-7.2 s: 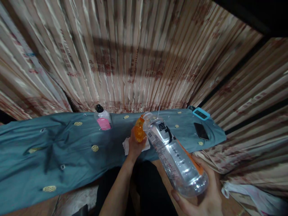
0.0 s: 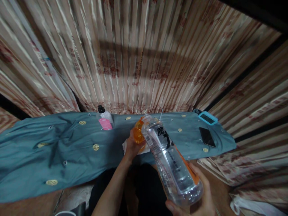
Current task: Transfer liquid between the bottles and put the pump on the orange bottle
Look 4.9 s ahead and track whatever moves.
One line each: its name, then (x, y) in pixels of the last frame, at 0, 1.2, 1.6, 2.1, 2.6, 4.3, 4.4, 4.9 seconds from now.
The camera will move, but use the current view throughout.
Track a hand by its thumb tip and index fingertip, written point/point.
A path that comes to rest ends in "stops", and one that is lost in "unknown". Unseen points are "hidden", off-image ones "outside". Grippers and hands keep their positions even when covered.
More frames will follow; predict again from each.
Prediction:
right hand: (169, 196)/(189, 167) (168, 196)/(194, 166) (167, 196)/(192, 166) (168, 195)/(195, 166) (168, 195)/(201, 165) (173, 190)/(195, 166) stops

